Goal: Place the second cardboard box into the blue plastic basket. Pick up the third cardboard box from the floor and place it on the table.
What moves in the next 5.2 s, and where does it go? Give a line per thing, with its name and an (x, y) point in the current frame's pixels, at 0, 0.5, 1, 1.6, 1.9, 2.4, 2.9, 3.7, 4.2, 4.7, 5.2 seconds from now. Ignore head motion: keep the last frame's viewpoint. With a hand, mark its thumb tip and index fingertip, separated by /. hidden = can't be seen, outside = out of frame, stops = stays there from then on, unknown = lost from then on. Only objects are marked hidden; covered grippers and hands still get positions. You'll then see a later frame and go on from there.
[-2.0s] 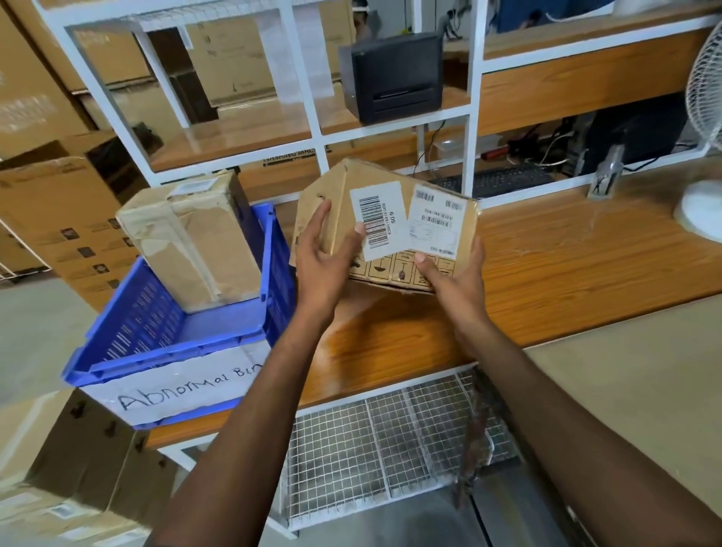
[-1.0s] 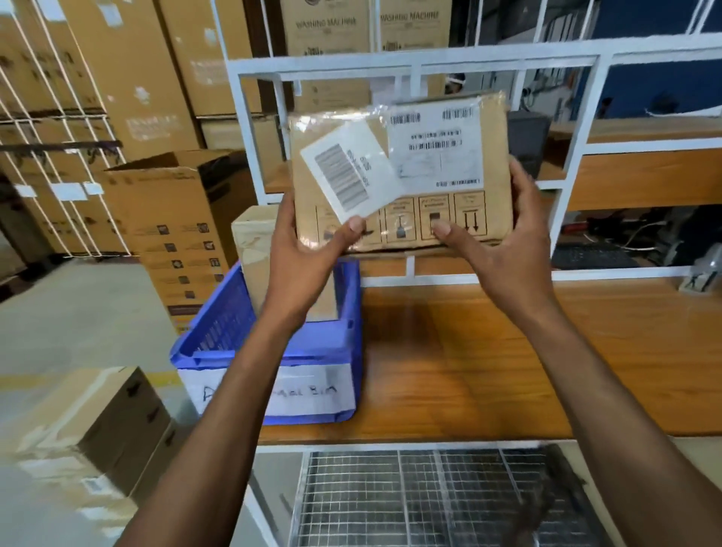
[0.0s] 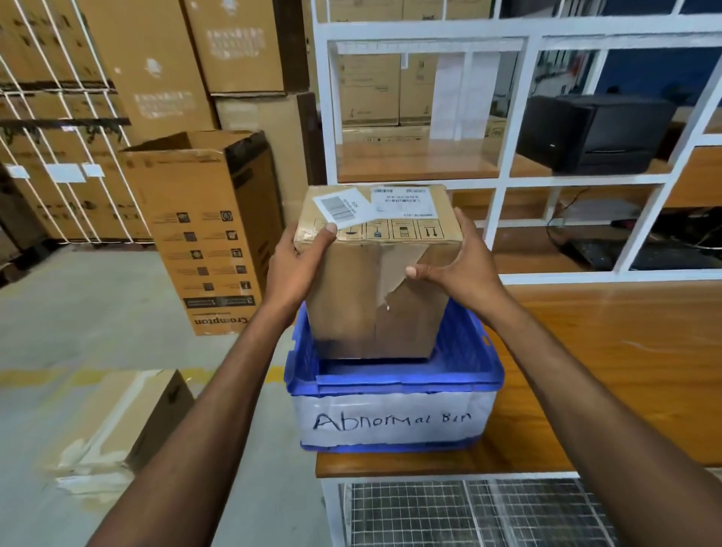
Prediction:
cardboard box with torn tape and two labels: (378, 268) (382, 286) (377, 291) (383, 296) (381, 297) (383, 295) (382, 293) (379, 284) stops
left hand: (333, 226)/(323, 217) (337, 229)/(327, 226) (325, 244)/(319, 237) (341, 298)/(312, 239) (342, 309)/(315, 252) (338, 307)/(317, 260) (301, 299)/(272, 263) (1, 354)/(7, 349) outside (13, 445)/(8, 435) (51, 453)/(50, 450)
right hand: (406, 274)/(441, 212) (406, 277)/(430, 228) (400, 287)/(429, 231) (404, 322)/(427, 293) (402, 320)/(434, 281) (412, 320)/(437, 291) (398, 307)/(449, 266) (87, 356)/(105, 343) (76, 392)/(96, 378) (80, 440)/(118, 415) (93, 454)/(139, 426)

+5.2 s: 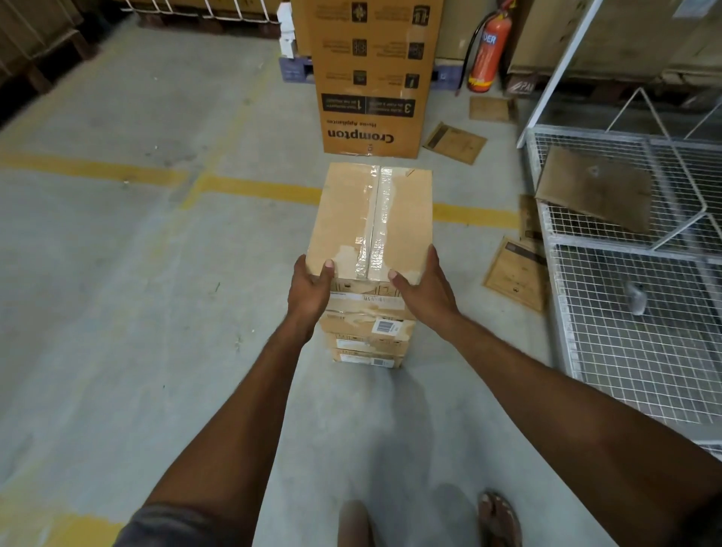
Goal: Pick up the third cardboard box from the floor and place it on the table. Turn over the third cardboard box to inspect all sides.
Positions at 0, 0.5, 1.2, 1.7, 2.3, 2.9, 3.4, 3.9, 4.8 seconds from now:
taped PICO cardboard box: (372, 233) (385, 223) (560, 71) outside hidden hidden hidden hidden hidden
left hand: (332, 260)/(314, 255) (351, 239)/(320, 229) (559, 87)/(453, 94) unknown
right hand: (390, 271)/(431, 244) (403, 275)/(427, 233) outside unknown

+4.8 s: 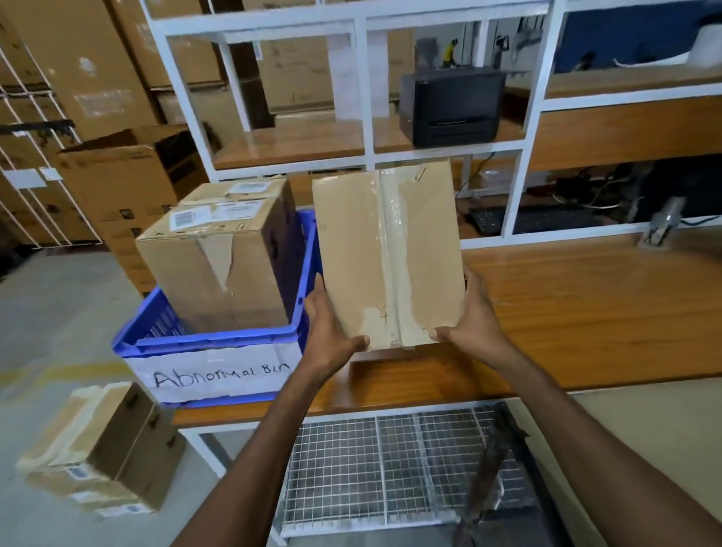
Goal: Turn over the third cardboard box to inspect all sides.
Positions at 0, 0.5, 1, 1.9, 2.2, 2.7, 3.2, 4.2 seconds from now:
taped PICO cardboard box: (390, 257) (400, 282) (404, 293) (403, 287) (401, 286) (401, 283) (395, 273) (390, 266)
left hand: (372, 342)/(322, 275) (376, 308)/(337, 288) (375, 271)/(329, 254) (376, 229)/(332, 209) (380, 237)/(329, 210) (385, 256)/(326, 226) (382, 285)/(334, 261) (383, 309)/(337, 281)
right hand: (423, 331)/(457, 263) (430, 338)/(462, 277) (431, 272)/(468, 243) (421, 222)/(452, 189) (419, 233)/(459, 191) (414, 249)/(449, 226) (416, 280)/(447, 254) (416, 302)/(443, 272)

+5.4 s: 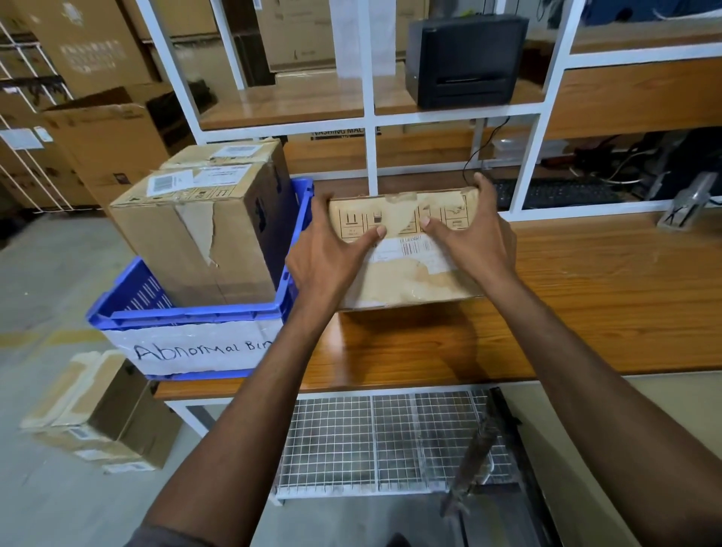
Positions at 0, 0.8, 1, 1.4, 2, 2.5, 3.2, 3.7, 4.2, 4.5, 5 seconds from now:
taped PICO cardboard box: (406, 248) (394, 234) (396, 236) (396, 247) (396, 246) (406, 286) (403, 272) (398, 258) (394, 253) (395, 255) (396, 265)
left hand: (380, 222)/(330, 197) (384, 230)/(316, 183) (384, 252)/(319, 184) (376, 220)/(330, 181) (379, 240)/(341, 203) (377, 201)/(326, 194) (387, 242)/(317, 186) (385, 270)/(332, 222) (384, 296)/(337, 242) (386, 302)/(345, 249) (384, 299)/(349, 263)
right hand: (422, 217)/(477, 175) (411, 222)/(458, 185) (421, 244)/(463, 186) (419, 217)/(467, 174) (416, 236)/(448, 193) (421, 195)/(472, 174) (413, 244)/(468, 199) (413, 266)/(459, 229) (417, 296)/(459, 251) (416, 294)/(456, 252) (415, 297)/(453, 261)

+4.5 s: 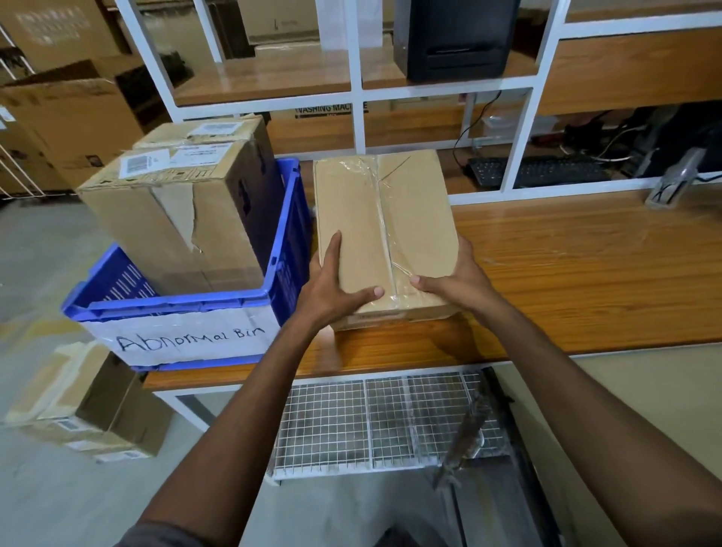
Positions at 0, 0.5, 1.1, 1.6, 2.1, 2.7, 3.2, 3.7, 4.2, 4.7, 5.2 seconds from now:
taped PICO cardboard box: (387, 237) (388, 248) (393, 264) (408, 248) (409, 229) (400, 238) (396, 240) (395, 241) (397, 240) (405, 233) (406, 249)
left hand: (379, 285)/(335, 232) (376, 283)/(340, 246) (379, 252)/(337, 231) (391, 210)/(329, 189) (396, 218)/(313, 159) (398, 205)/(361, 167) (397, 215)/(370, 179) (378, 211)/(364, 188) (391, 227)/(352, 186) (364, 182)/(346, 167) (397, 182)/(354, 174)
right hand: (410, 277)/(449, 233) (408, 281)/(446, 242) (410, 248)/(456, 219) (422, 216)/(486, 174) (423, 223)/(495, 150) (419, 206)/(436, 163) (413, 206)/(434, 176) (421, 198)/(446, 184) (433, 184)/(446, 178) (396, 201)/(432, 174) (443, 177)/(463, 158)

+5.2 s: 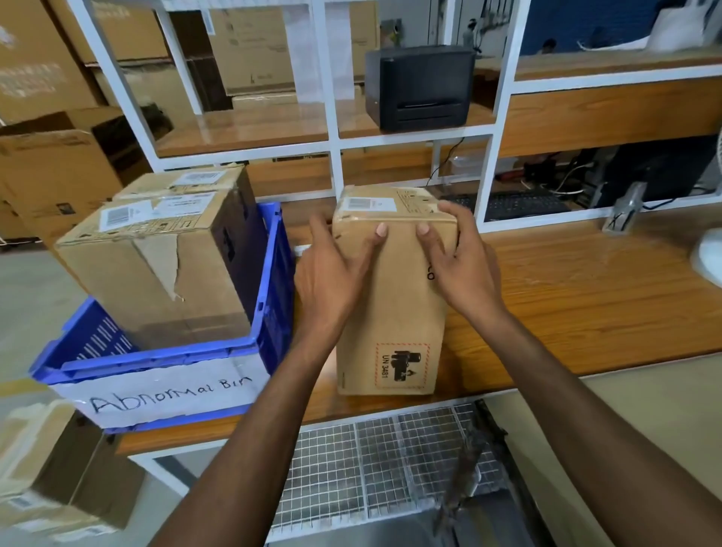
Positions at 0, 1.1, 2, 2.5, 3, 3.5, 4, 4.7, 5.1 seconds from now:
taped PICO cardboard box: (394, 290) (376, 288) (375, 270) (374, 263) (372, 250) (370, 245) (369, 244) (373, 245) (377, 269)
left hand: (382, 228)/(340, 221) (370, 229)/(324, 180) (369, 255)/(324, 209) (362, 281)/(334, 243) (370, 296)/(329, 253) (367, 311)/(334, 258) (369, 315)/(327, 277) (373, 293)/(337, 254) (370, 291)/(335, 251)
right hand: (423, 223)/(440, 204) (382, 233)/(414, 171) (379, 249)/(424, 182) (389, 276)/(413, 229) (386, 294)/(410, 248) (393, 309)/(411, 253) (395, 303)/(417, 265) (396, 292)/(421, 250) (392, 275)/(417, 229)

